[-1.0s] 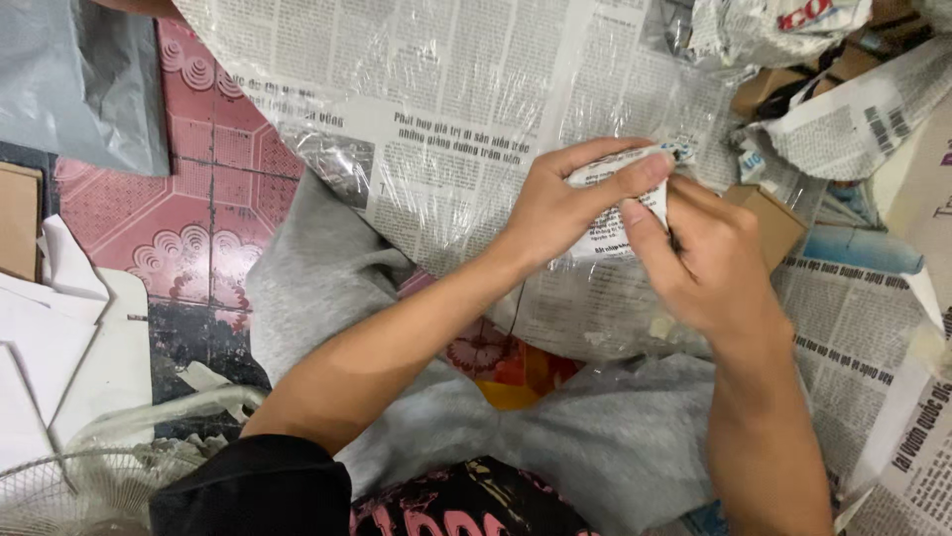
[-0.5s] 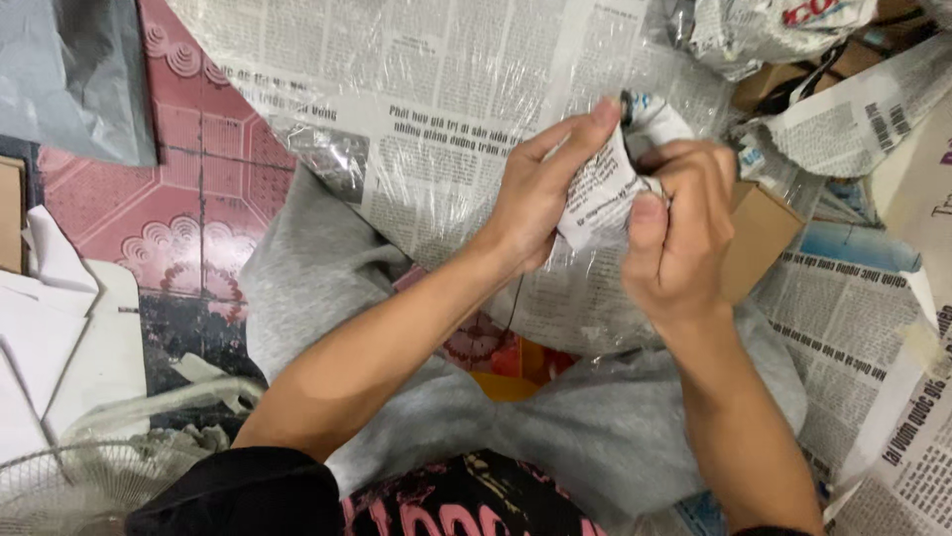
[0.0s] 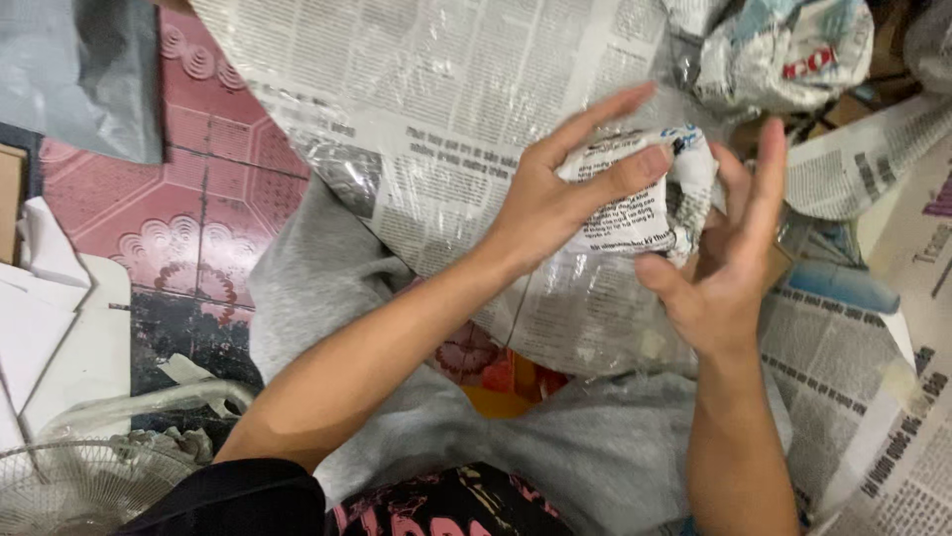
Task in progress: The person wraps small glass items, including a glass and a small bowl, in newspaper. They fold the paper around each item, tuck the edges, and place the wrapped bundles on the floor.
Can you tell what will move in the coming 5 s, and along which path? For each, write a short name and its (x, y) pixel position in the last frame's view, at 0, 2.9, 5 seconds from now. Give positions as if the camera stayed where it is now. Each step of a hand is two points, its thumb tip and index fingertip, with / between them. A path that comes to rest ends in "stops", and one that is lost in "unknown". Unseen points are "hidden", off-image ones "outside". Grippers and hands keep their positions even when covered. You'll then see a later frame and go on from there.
left hand: (653, 177)/(646, 95) (659, 138)/(653, 96) (564, 154)/(543, 150)

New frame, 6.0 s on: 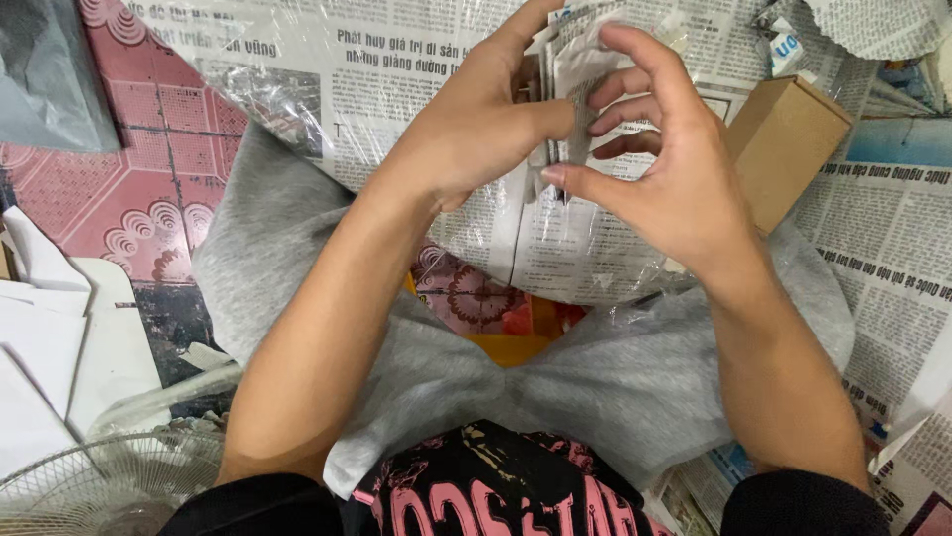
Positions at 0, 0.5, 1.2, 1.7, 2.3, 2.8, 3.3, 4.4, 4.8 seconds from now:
newspaper sheet with blue print: (573, 97) (573, 97) (591, 85) (579, 74) (551, 116) (543, 102) (578, 104) (555, 132) (532, 128)
left hand: (567, 124)/outside (534, 109)/(549, 10) (545, 75)/outside (490, 6)/outside (492, 39)/outside (559, 55)/outside (475, 72)/outside (506, 28)/outside (481, 18)/(473, 8)
right hand: (555, 185)/(605, 41) (608, 146)/(633, 27) (658, 108)/(696, 63) (706, 110)/(700, 111) (614, 237)/(608, 115) (532, 207)/(634, 8) (678, 106)/(718, 25) (597, 148)/(717, 16) (488, 213)/(485, 111)

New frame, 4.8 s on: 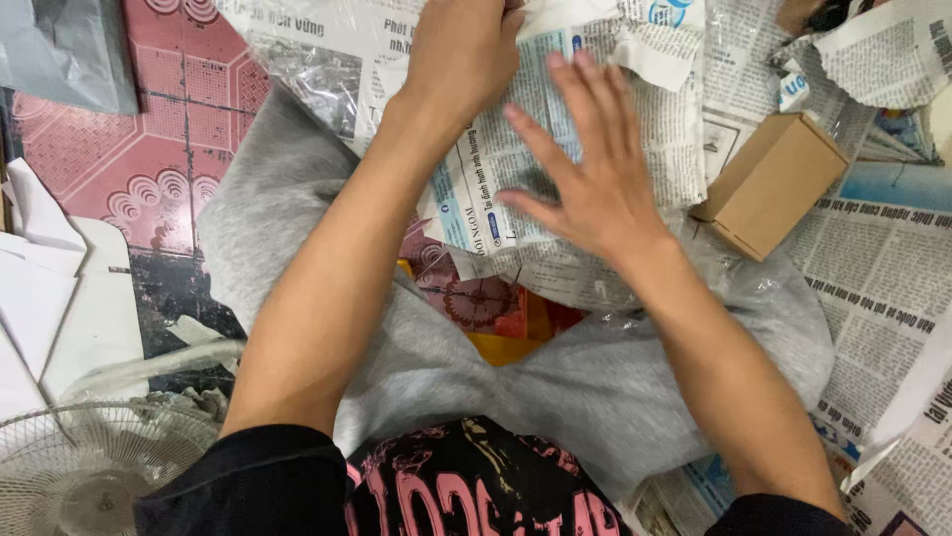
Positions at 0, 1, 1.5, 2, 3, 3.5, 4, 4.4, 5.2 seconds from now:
newspaper sheet with blue print: (558, 127) (530, 124) (534, 114) (523, 122) (537, 134) (529, 138) (544, 147) (533, 173) (547, 156)
small white bowl with blue rim: hidden hidden hidden hidden hidden hidden (516, 24) (560, 98) (553, 86)
right hand: (506, 205)/(519, 102) (484, 227)/(482, 139) (479, 217)/(475, 131) (500, 183)/(541, 70) unknown

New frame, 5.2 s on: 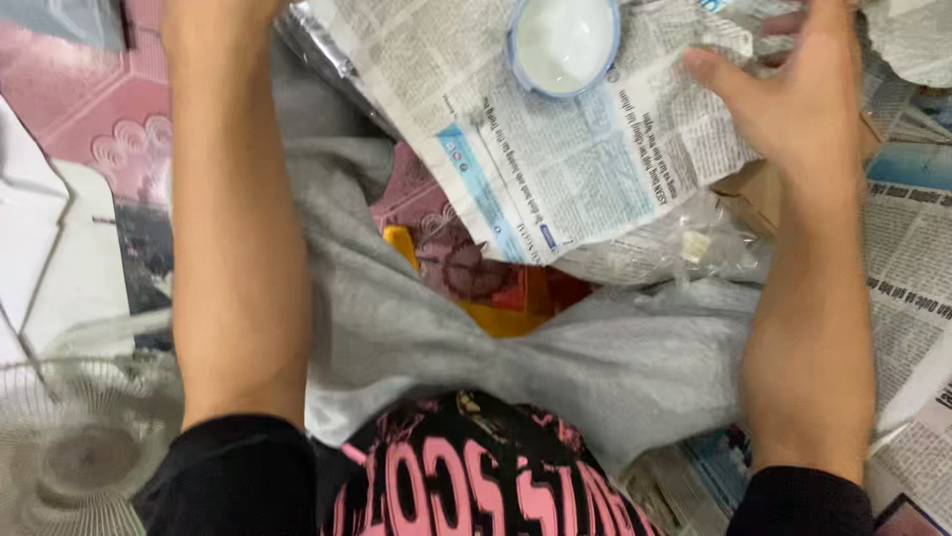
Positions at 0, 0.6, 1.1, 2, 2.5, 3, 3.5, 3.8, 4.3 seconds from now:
newspaper sheet with blue print: (550, 127) (559, 129) (557, 125) (574, 105) (560, 98) (565, 96) (571, 90) (599, 80) (658, 112)
right hand: (684, 77)/outside (674, 40)/outside (634, 23)/outside (602, 48)/(594, 44) (597, 62)/(586, 50) (598, 76)/outside (584, 85)/outside (620, 49)/outside (698, 44)/outside

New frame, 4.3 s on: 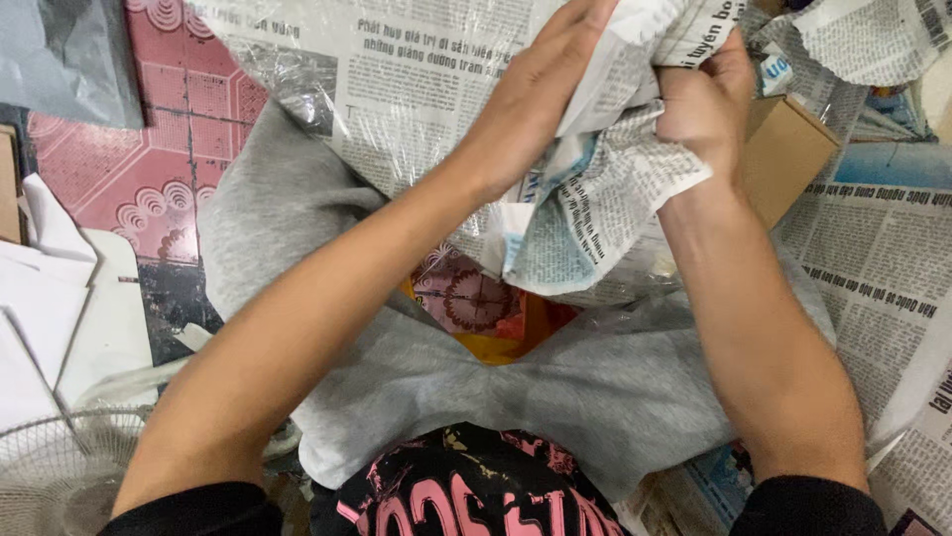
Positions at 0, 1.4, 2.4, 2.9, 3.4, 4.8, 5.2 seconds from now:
newspaper sheet with blue print: (617, 127) (604, 122) (542, 152) (602, 115) (660, 49) (599, 91) (645, 81)
left hand: (592, 27)/(631, 6) (601, 77)/(643, 4) (576, 41)/(620, 14) (611, 69)/outside (609, 47)/outside (589, 114)/(638, 23) (618, 31)/(660, 20)
right hand: (652, 54)/outside (626, 76)/(686, 37) (556, 140)/(568, 88) (569, 143)/(609, 121) (628, 103)/outside (521, 186)/(577, 129) (665, 82)/(687, 110)

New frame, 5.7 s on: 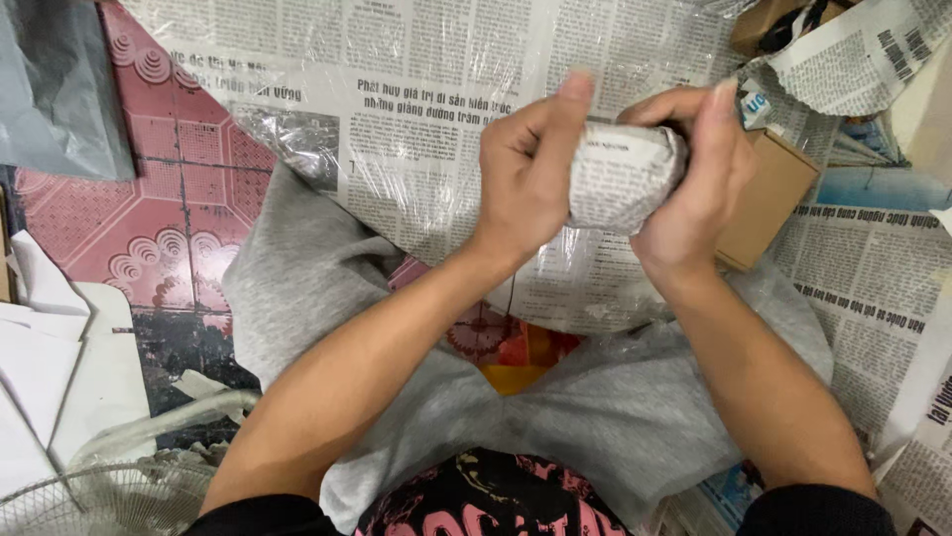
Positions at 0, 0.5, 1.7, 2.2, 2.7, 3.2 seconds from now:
newspaper sheet with blue print: (622, 176) (613, 163) (604, 157) (621, 155) (594, 121) (603, 114)
left hand: (582, 106)/(596, 169) (554, 76)/(593, 139) (545, 94)/(583, 91) (585, 69)/(624, 85) (567, 44)/(639, 30) (590, 56)/(643, 30)
right hand: (718, 112)/(644, 153) (682, 79)/(646, 132) (670, 93)/(641, 108) (632, 157)/(648, 173) (541, 198)/(586, 158) (642, 98)/(678, 42)

